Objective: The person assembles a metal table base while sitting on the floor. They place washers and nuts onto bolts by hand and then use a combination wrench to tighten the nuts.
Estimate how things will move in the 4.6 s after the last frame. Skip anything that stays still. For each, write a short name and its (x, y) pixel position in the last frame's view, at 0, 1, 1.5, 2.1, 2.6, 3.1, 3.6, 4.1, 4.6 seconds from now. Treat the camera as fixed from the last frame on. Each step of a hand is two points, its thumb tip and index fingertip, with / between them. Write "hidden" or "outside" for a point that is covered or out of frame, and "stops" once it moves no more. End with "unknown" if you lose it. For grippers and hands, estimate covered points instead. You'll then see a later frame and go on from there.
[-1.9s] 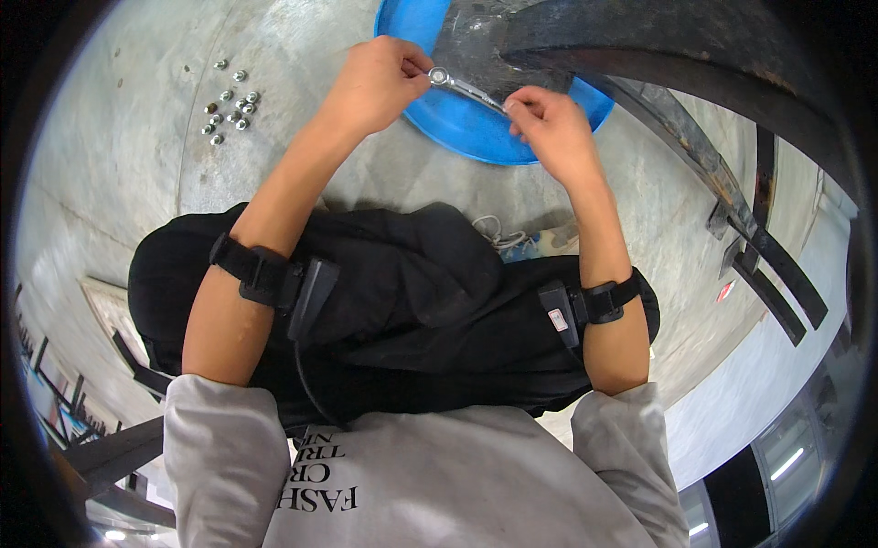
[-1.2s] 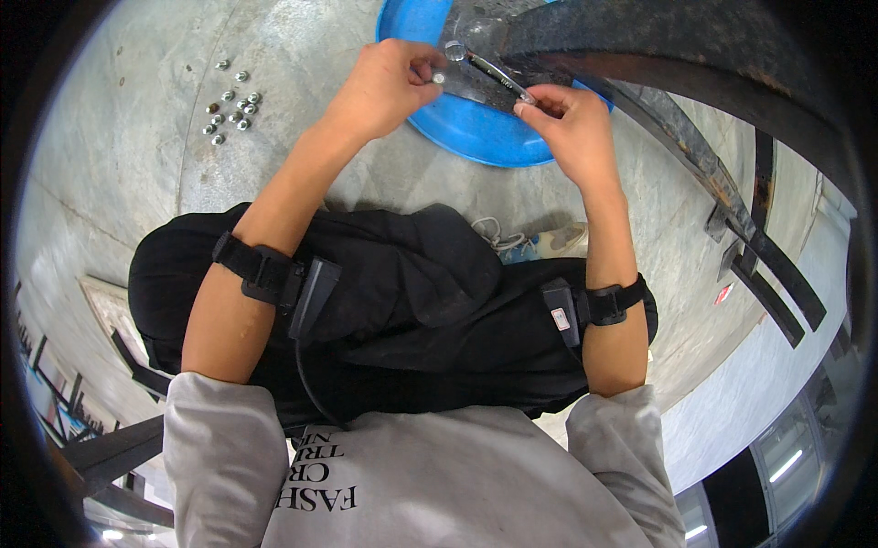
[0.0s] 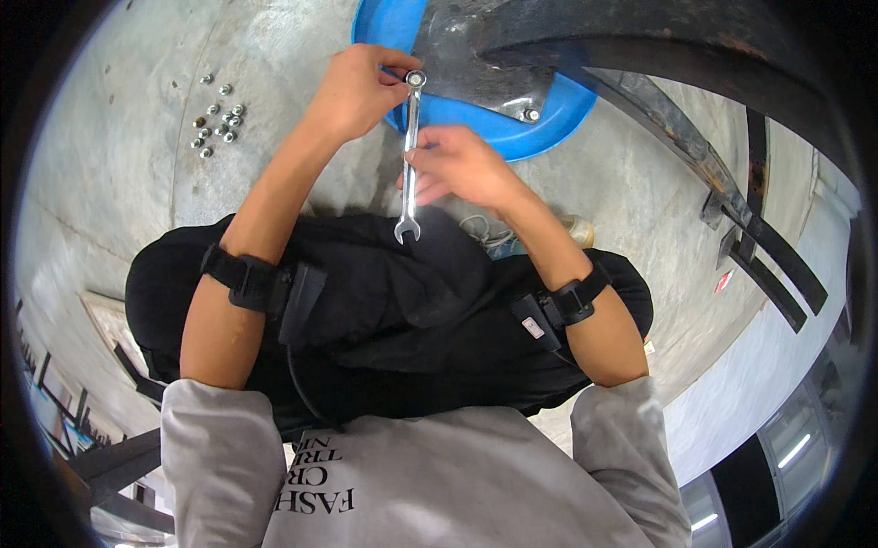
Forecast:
silver combination wrench: (410, 156) (438, 156) (470, 91) (409, 153) (411, 155) (409, 155) (468, 94) (445, 139) (415, 154)
left hand: (406, 86)/(416, 67) (399, 91)/(409, 68) (406, 85)/(410, 67) (409, 75)/(416, 66) (402, 82)/(409, 66) (407, 82)/(413, 69) (402, 85)/(408, 66) (405, 66)/(414, 47) (405, 78)/(417, 66)
right hand: (408, 154)/(405, 163) (423, 152)/(425, 163) (500, 107)/(500, 99) (403, 153)/(402, 160) (404, 154)/(403, 162) (405, 148)/(400, 161) (502, 102)/(509, 100) (447, 147)/(442, 152) (409, 155)/(404, 162)

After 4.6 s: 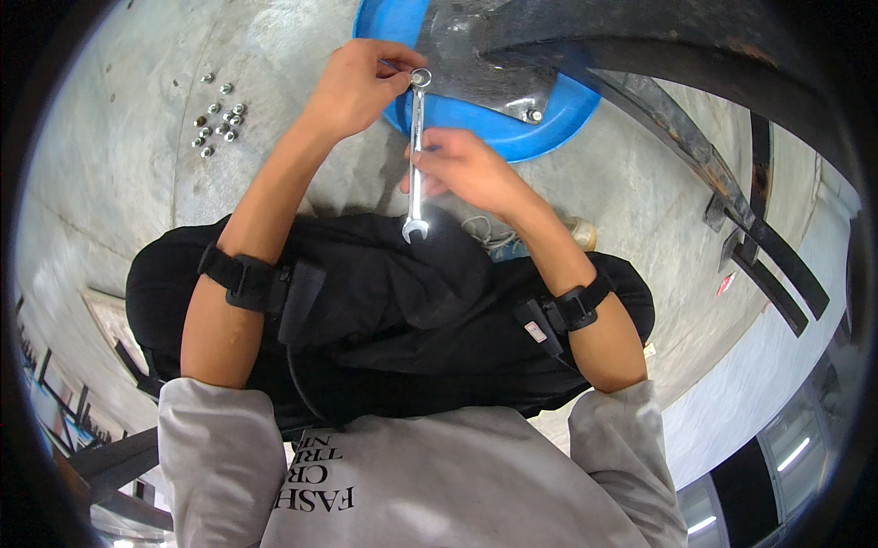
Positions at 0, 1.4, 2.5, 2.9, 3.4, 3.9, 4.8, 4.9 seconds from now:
silver combination wrench: (417, 155) (400, 156) (470, 97) (489, 72) (473, 85) (497, 96) (486, 82) (486, 82)
left hand: (407, 78)/(420, 66) (404, 78)/(414, 65) (410, 86)/(408, 70) (412, 91)/(419, 69) (404, 57)/(379, 60) (416, 109)/(408, 100) (416, 115)/(400, 104) (410, 113)/(397, 103)
right hand: (412, 156)/(406, 163) (399, 156)/(391, 161) (487, 102)/(498, 106) (500, 86)/(505, 100) (500, 97)/(508, 98) (522, 111)/(528, 113) (514, 91)/(517, 85) (512, 93)/(515, 87)

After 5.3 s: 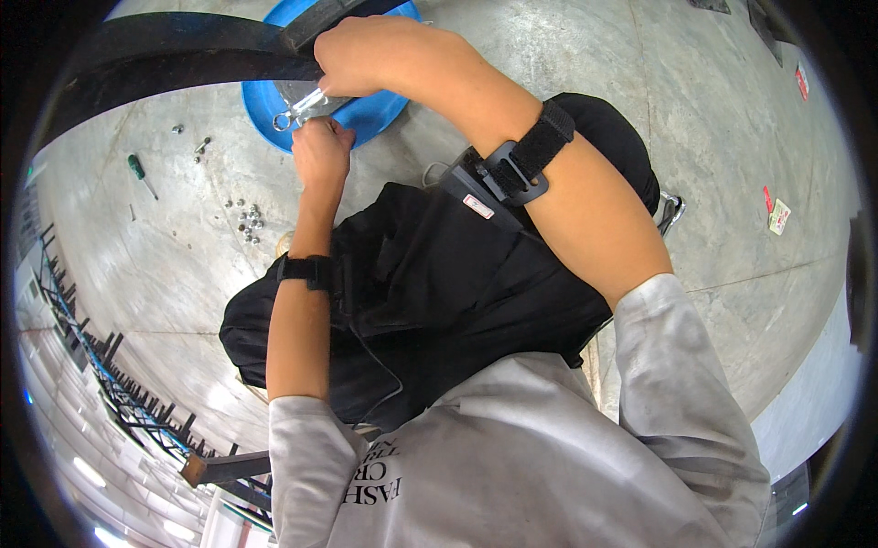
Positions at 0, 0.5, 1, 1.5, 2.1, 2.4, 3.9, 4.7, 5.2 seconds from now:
silver combination wrench: (314, 99) (315, 96) (271, 156) (289, 166) (296, 138) (300, 135) (446, 53) (446, 45) (437, 45)
silver cap nut: (375, 70) (375, 70) (375, 70) (375, 70) (375, 70) (375, 70) (375, 70) (395, 66) (385, 65)
small metal washer: (319, 142) (295, 156) (265, 202) hidden hidden hidden hidden hidden hidden
left hand: (349, 135)/(338, 137) (290, 151)/(297, 151) (283, 177)/(295, 170) (301, 171)/(315, 154) (307, 165)/(297, 161) (258, 179)/(253, 179) (348, 146)/(353, 149) (388, 136)/(387, 124) (371, 143)/(375, 133)
right hand: (332, 85)/(347, 74) (339, 79)/(338, 69) (298, 175)/(303, 152) (307, 174)/(312, 152) (310, 156)/(329, 141) (311, 148)/(330, 126) (457, 57)/(469, 67) (454, 45)/(477, 43) (450, 43)/(460, 47)

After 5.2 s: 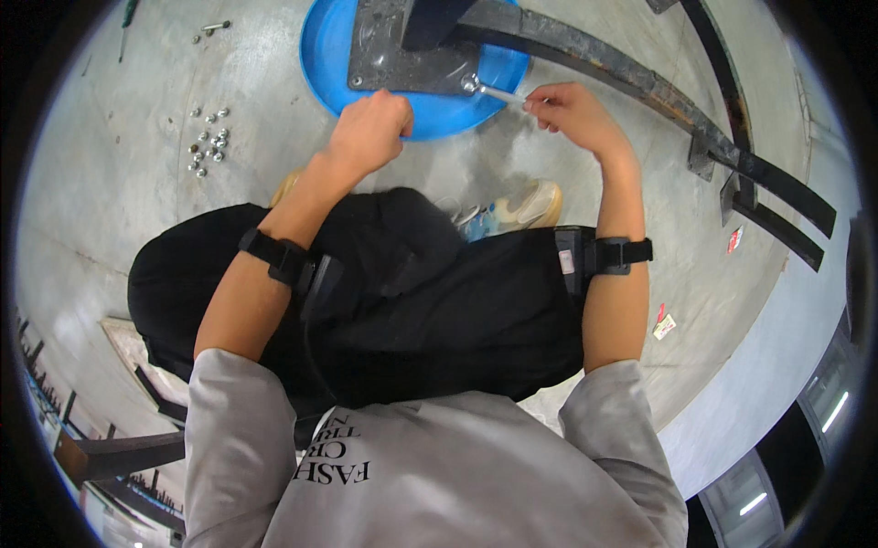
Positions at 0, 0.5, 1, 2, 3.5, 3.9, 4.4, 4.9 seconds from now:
silver combination wrench: (514, 99) (501, 106) (476, 113) (475, 90) (531, 41) (509, 89) (461, 118) (484, 73)
silver cap nut: (469, 85) (431, 67) (435, 66) (422, 57) (432, 64) (432, 64) (436, 55) (440, 55)
left hand: (390, 137)/(399, 130) (353, 117)/(360, 106) (391, 117)/(393, 108) (433, 304)/(430, 301) (438, 282)/(445, 277) (457, 376)/(465, 321) (421, 81)/(426, 54) (422, 84)/(429, 59)
right hand: (529, 107)/(528, 112) (506, 104)/(506, 113) (478, 110)/(473, 122) (475, 98)/(475, 106) (549, 64)/(554, 62) (516, 108)/(511, 112) (460, 113)/(458, 130) (494, 75)/(501, 79)

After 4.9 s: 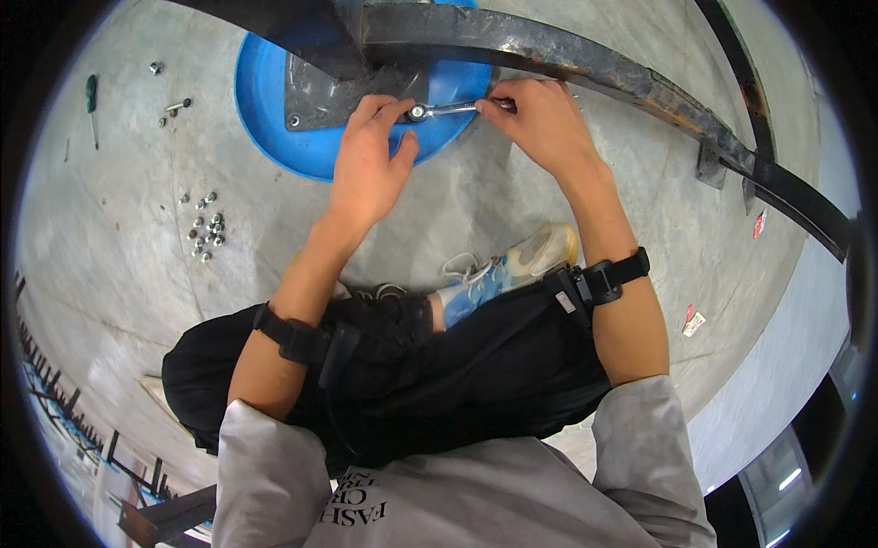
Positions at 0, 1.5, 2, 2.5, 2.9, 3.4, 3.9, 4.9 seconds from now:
silver combination wrench: (475, 107) (408, 179) (403, 184) (395, 171) (452, 177) (486, 110) (474, 140) (413, 187)
left hand: (407, 135)/(411, 103) (399, 126)/(413, 101) (403, 122)/(414, 104) (406, 128)/(419, 104) (402, 125)/(411, 104) (408, 124)/(412, 98) (391, 113)/(398, 88) (398, 133)/(416, 102)
right hand: (486, 109)/(495, 109) (408, 184)/(405, 190) (403, 187)/(397, 193) (380, 198)/(368, 194) (425, 173)/(430, 188) (498, 118)/(496, 109) (484, 142)/(487, 148) (413, 174)/(406, 189)

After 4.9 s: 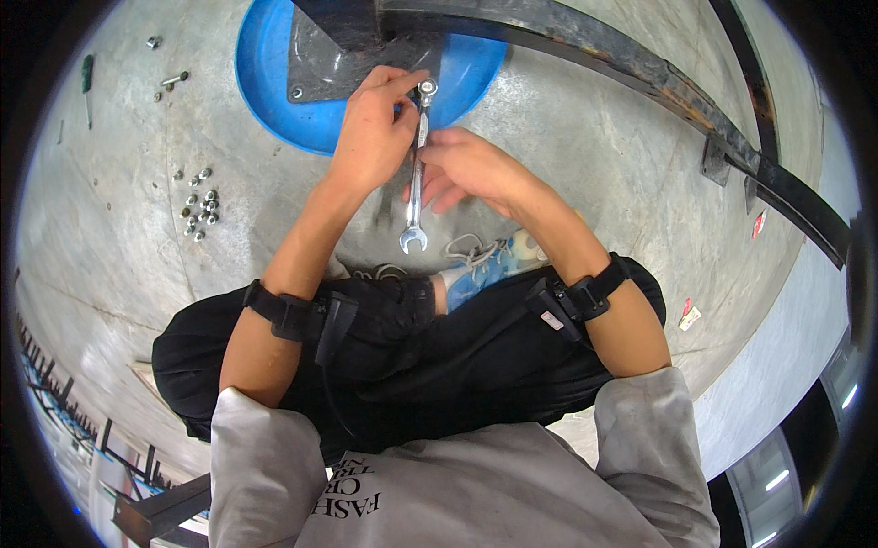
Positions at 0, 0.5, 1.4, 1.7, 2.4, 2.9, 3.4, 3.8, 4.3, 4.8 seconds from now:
silver combination wrench: (418, 164) (495, 116) (489, 93) (435, 162) (408, 164) (397, 160) (430, 166) (506, 90) (506, 92) (480, 123)
left hand: (406, 108)/(425, 77) (415, 105)/(428, 77) (409, 83)/(411, 61) (410, 80)/(409, 63) (420, 103)/(423, 78) (419, 98)/(423, 77) (413, 104)/(419, 77) (422, 110)/(425, 79) (425, 110)/(426, 80) (411, 90)/(419, 64)
right hand: (419, 151)/(411, 166) (507, 121)/(507, 131) (514, 99)/(517, 98) (432, 172)/(426, 172) (407, 168)/(403, 176) (385, 172)/(370, 172) (414, 157)/(419, 174) (533, 99)/(532, 90) (521, 99)/(532, 96) (498, 140)/(499, 151)

